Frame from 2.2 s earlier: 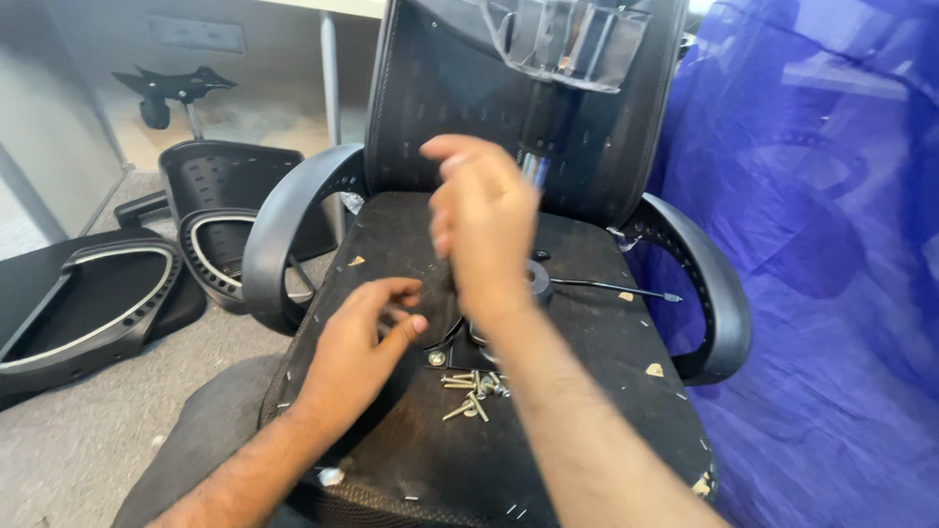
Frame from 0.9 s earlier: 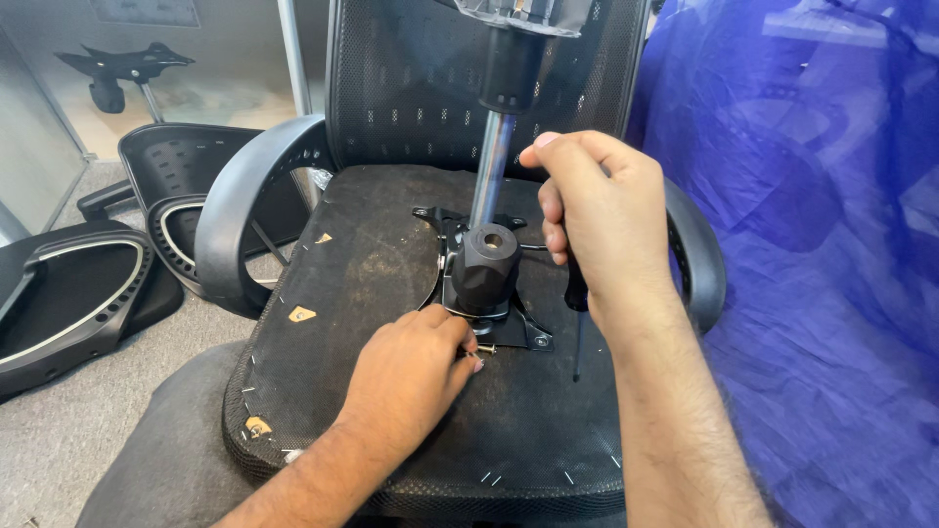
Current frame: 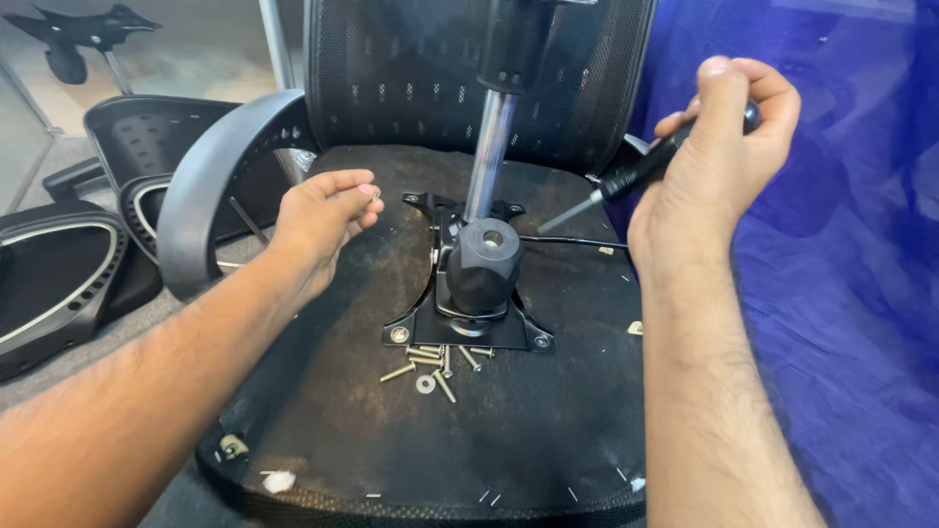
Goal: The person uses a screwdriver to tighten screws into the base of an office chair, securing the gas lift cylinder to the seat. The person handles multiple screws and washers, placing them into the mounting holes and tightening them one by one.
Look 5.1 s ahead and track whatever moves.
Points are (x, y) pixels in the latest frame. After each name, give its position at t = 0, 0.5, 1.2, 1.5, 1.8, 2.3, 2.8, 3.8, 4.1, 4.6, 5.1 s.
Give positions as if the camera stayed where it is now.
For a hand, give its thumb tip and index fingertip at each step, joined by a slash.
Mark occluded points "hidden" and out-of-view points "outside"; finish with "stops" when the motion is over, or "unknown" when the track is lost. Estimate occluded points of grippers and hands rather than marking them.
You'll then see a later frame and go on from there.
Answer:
black-handled screwdriver: (634, 173) (646, 217) (663, 274) (658, 276) (659, 278) (657, 280) (649, 279) (654, 272) (648, 268) (617, 256) (601, 251)
silver screw with washer: (374, 194) (517, 288) (547, 325) (558, 339) stops
left hand: (372, 190)/(374, 180) (517, 298)/(516, 277) (550, 329)/(559, 318) (556, 330)/(554, 321) (552, 327)/(548, 319) (552, 329)/(549, 324) (549, 333)/(555, 320) (554, 342)/(550, 329) stops
right hand: (714, 69)/(733, 70) (682, 152)/(718, 105) (691, 211)/(718, 167) (692, 212)/(715, 172) (694, 214)/(717, 175) (693, 213)/(717, 175) (683, 216)/(709, 176) (693, 217)/(722, 172) (680, 214)/(708, 167) (623, 196)/(645, 142) (595, 190)/(598, 126)

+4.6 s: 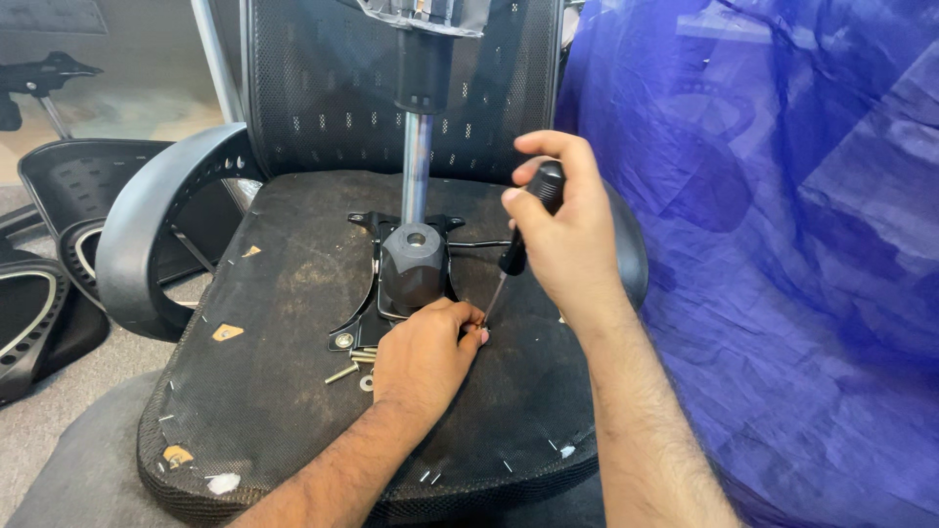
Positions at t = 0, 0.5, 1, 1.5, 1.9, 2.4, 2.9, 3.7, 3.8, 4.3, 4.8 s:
black-handled screwdriver: (518, 249) (500, 244) (496, 248) (500, 251) (508, 249) (507, 257) (501, 238) (494, 245) stops
left hand: (485, 334)/(477, 326) (483, 336)/(478, 325) (496, 320)/(476, 317) (491, 318)/(485, 313) (474, 312)/(483, 300) (511, 303)/(495, 285) (494, 300)/(491, 295) (495, 292)/(490, 302) (496, 291)/(492, 300) (497, 299)/(496, 294) (496, 299)/(496, 292)
right hand: (516, 198)/(527, 152) (488, 193)/(485, 141) (497, 189)/(487, 139) (496, 181)/(487, 151) (500, 175)/(505, 154) (519, 163)/(503, 164) (526, 156)/(511, 130) (491, 181)/(493, 152) (486, 184)/(501, 154) (493, 179)/(499, 157) (500, 176)/(493, 153)

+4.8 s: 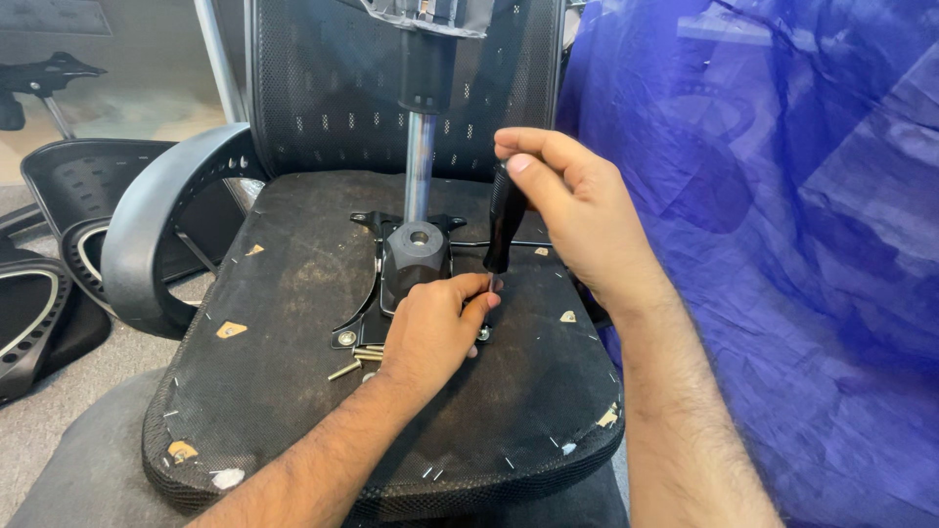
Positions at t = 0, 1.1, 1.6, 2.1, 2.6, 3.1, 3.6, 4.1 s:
left hand: (498, 295)/(498, 288) (503, 298)/(502, 295) (496, 300)/(501, 291) (495, 300)/(499, 293) (497, 303)/(501, 296) (497, 306)/(501, 301) (497, 308)/(494, 308) (492, 307)/(491, 305)
right hand: (504, 171)/(496, 149) (509, 170)/(495, 153) (511, 178)/(501, 144) (502, 187)/(503, 147) (505, 187)/(517, 149) (512, 187)/(518, 149) (510, 189)/(514, 150) (519, 184)/(514, 148)

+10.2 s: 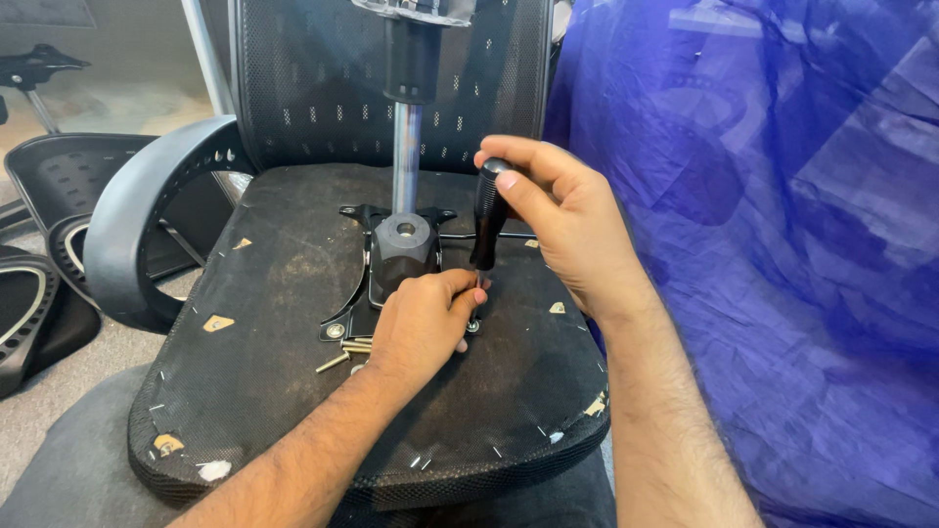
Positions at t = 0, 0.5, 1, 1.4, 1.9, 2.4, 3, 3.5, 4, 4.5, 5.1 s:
right hand: (502, 180)/(494, 144) (486, 191)/(483, 151) (486, 191)/(491, 152) (484, 190)/(483, 152) (477, 184)/(485, 152) (478, 189)/(487, 155) (494, 185)/(487, 150) (488, 179)/(480, 153) (462, 182)/(482, 160) (475, 201)/(474, 148) (483, 157)/(493, 154)

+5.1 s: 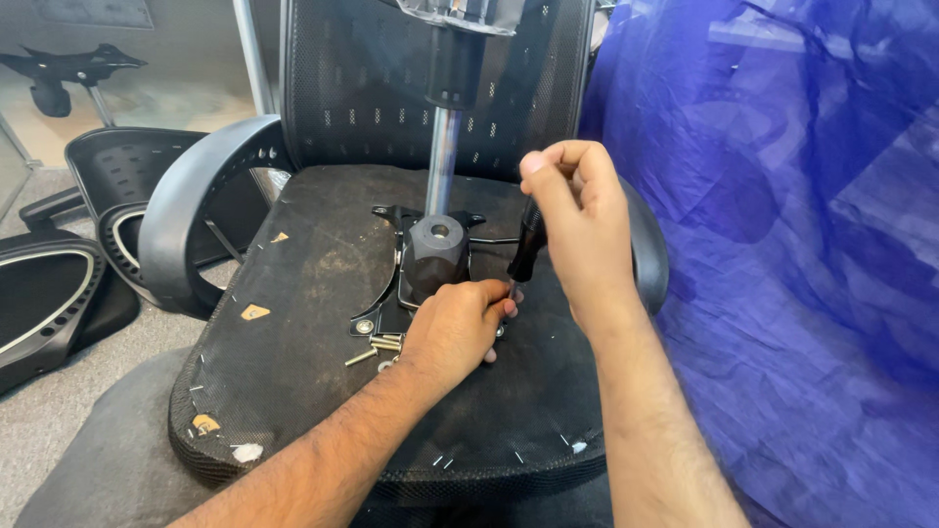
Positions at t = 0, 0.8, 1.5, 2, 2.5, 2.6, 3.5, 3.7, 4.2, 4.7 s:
black-handled screwdriver: (525, 254) (532, 257) (522, 265) (529, 258) (511, 269) (513, 270) (530, 258) (510, 262) (521, 264) (533, 258)
left hand: (509, 304)/(515, 304) (516, 308)/(515, 306) (515, 308)/(516, 305) (511, 306)/(511, 316) (515, 307)/(507, 315) (514, 307)/(508, 310) (493, 312)/(509, 306) (489, 318)/(503, 313) (485, 317)/(500, 308) (436, 305)/(456, 293)
right hand: (524, 166)/(534, 164) (557, 160)/(520, 170) (564, 166)/(538, 161) (541, 156)/(518, 151) (530, 166)/(503, 179) (542, 164)/(514, 177) (555, 159)/(512, 173) (529, 167)/(490, 179) (563, 152)/(532, 164) (506, 221)/(524, 217)

